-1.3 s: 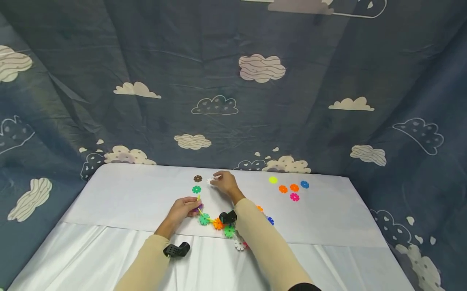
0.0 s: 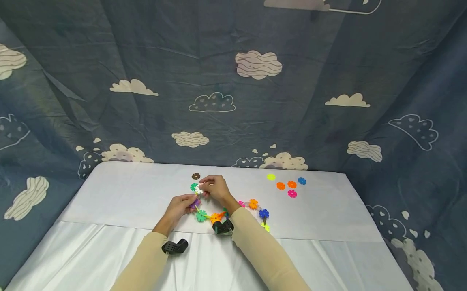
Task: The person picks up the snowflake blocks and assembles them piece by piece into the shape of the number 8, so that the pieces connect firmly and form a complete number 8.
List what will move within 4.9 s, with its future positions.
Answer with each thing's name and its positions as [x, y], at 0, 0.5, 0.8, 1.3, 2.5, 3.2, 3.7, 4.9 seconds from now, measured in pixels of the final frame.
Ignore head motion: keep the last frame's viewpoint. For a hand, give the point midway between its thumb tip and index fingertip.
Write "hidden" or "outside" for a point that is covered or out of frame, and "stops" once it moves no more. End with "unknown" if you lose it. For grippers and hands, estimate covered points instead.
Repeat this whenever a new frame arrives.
white snowflake block: [199, 190] [197, 192] [199, 196] [195, 196] [196, 197] [196, 198] [196, 199] [193, 203]
green snowflake block: [194, 187] [194, 187] [194, 187] [194, 187] [203, 191] [201, 193] [200, 194] [197, 195]
right hand: [206, 184] [204, 187] [204, 190] [205, 184] [214, 191] [210, 192] [208, 192] [206, 177]

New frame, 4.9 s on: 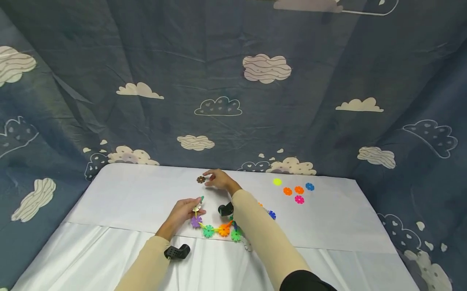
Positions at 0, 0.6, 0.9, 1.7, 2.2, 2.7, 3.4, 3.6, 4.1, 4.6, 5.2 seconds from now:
multicolored snowflake block chain: [224, 230] [224, 230] [225, 231] [225, 227] [225, 228] [225, 227] [226, 234] [227, 234] [235, 235] stops
white snowflake block: [197, 207] [197, 207] [197, 208] [198, 209] [198, 210] [197, 210] [196, 215] [195, 215] [199, 221] [204, 219] [204, 219]
green snowflake block: [201, 200] [201, 199] [201, 200] [202, 200] [202, 201] [201, 201] [201, 208] [198, 208] [201, 214] [209, 211] [208, 211]
brown snowflake block: [201, 179] [201, 182] [204, 185] [207, 194] [205, 196] [204, 198] [206, 203] [203, 202] [203, 207] [213, 206] [212, 206]
pink snowflake block: [299, 200] [299, 200] [299, 200] [299, 200] [299, 200] [299, 200] [299, 200] [299, 200] [299, 200] [300, 198] [237, 199]
left hand: [209, 200] [209, 201] [208, 201] [209, 201] [209, 202] [208, 203] [212, 202] [209, 202] [209, 207] [219, 205] [218, 205]
right hand: [211, 180] [206, 183] [209, 187] [216, 191] [213, 192] [211, 195] [221, 191] [244, 186] [307, 196] [306, 197] [245, 200]

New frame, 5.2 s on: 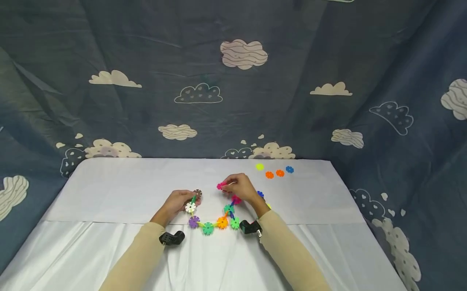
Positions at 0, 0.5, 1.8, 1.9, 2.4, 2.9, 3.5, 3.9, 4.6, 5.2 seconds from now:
white snowflake block: [190, 208] [190, 206] [189, 207] [188, 208] [186, 211] [186, 213] stops
green snowflake block: [193, 200] [194, 198] [192, 199] [191, 200] [188, 203] [187, 204] [187, 205] stops
pink snowflake block: [222, 185] [205, 190] [201, 190] [200, 190] [198, 193] [197, 192] [197, 193] [196, 193] [196, 194] [193, 196]
orange snowflake block: [269, 175] [269, 175] [269, 175] [269, 175] [269, 175] [267, 174] [210, 187] [204, 190] [201, 192] [199, 192]
right hand: [230, 186] [214, 190] [267, 174] [277, 173] [276, 175] [273, 172] [218, 184] [212, 186] [207, 188] [263, 168]

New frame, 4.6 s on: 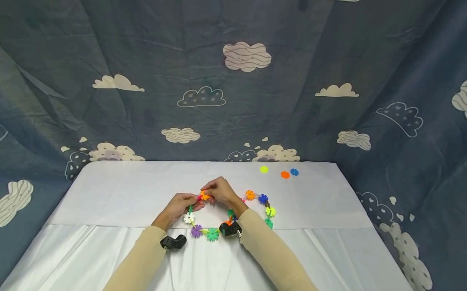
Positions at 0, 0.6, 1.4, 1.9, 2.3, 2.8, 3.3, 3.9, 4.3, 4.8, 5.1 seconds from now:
multicolored snowflake block chain: [228, 221] [227, 228] [226, 228] [227, 228] [227, 228] [227, 225] [228, 220] [232, 220] [233, 220] [231, 217] [229, 211]
white snowflake block: [189, 218] [188, 220] [188, 222] [188, 222] [188, 222] [188, 222] [189, 223] [194, 227] stops
green snowflake block: [190, 209] [189, 211] [189, 213] [188, 213] [188, 213] [188, 214] [188, 214] [192, 218] [193, 223] [188, 225] [189, 225]
pink snowflake block: [199, 198] [196, 199] [196, 200] [196, 200] [196, 200] [194, 200] [192, 200] [194, 203] [194, 208] [185, 210] [185, 210]
orange snowflake block: [204, 195] [203, 195] [202, 197] [202, 197] [201, 197] [199, 196] [196, 195] [200, 199] [199, 202] [188, 203] [185, 203]
orange snowflake block: [285, 175] [285, 175] [283, 176] [237, 185] [210, 197] [206, 195] [203, 193] [206, 196] [204, 198] [192, 198] [189, 197]
left hand: [207, 197] [206, 194] [207, 195] [207, 194] [207, 195] [204, 193] [200, 194] [204, 196] [205, 199] [194, 202] [191, 201]
right hand: [210, 191] [267, 171] [288, 176] [245, 186] [219, 199] [215, 194] [213, 192] [212, 194] [213, 194] [284, 172] [303, 173]

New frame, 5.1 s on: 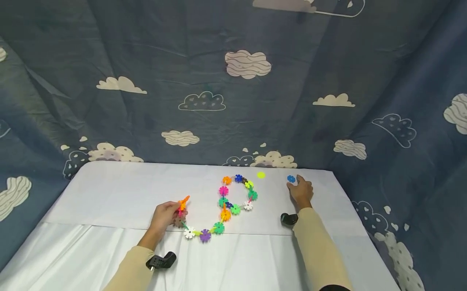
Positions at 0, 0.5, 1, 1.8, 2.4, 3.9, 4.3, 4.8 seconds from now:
multicolored snowflake block chain: [225, 215] [226, 215] [226, 216] [222, 220] [220, 225] [226, 216] stops
white snowflake block: [190, 233] [191, 235] [191, 236] [191, 235] [190, 236] [193, 242] stops
green snowflake block: [185, 227] [186, 228] [186, 229] [186, 229] [185, 230] [187, 236] stops
brown snowflake block: [180, 221] [181, 222] [182, 224] [182, 224] [181, 224] [182, 231] stops
pink snowflake block: [182, 213] [183, 214] [183, 215] [183, 215] [182, 216] [181, 223] stops
orange snowflake block: [182, 205] [185, 208] [184, 209] [184, 209] [184, 210] [181, 215] stops
orange snowflake block: [186, 199] [189, 201] [189, 203] [188, 202] [188, 204] [185, 209] stops
light blue snowflake block: [291, 179] [287, 184] [226, 191] [195, 197] [193, 198] [191, 202] stops
right hand: [300, 179] [296, 184] [236, 185] [204, 192] [202, 193] [210, 187] [264, 171] [268, 174]

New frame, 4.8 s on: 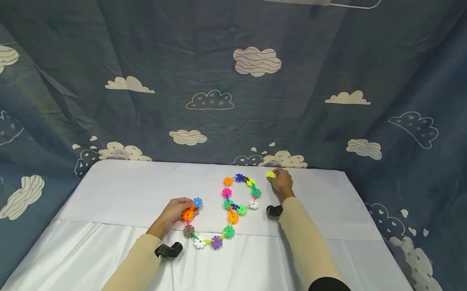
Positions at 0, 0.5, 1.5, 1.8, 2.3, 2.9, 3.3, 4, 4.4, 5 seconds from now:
neon yellow snowflake block: [271, 175] [245, 180] [205, 201] [205, 202] [203, 203] [206, 204] stops
right hand: [277, 174] [252, 179] [214, 200] [214, 201] [212, 202] [231, 196] [230, 204] [223, 206] stops

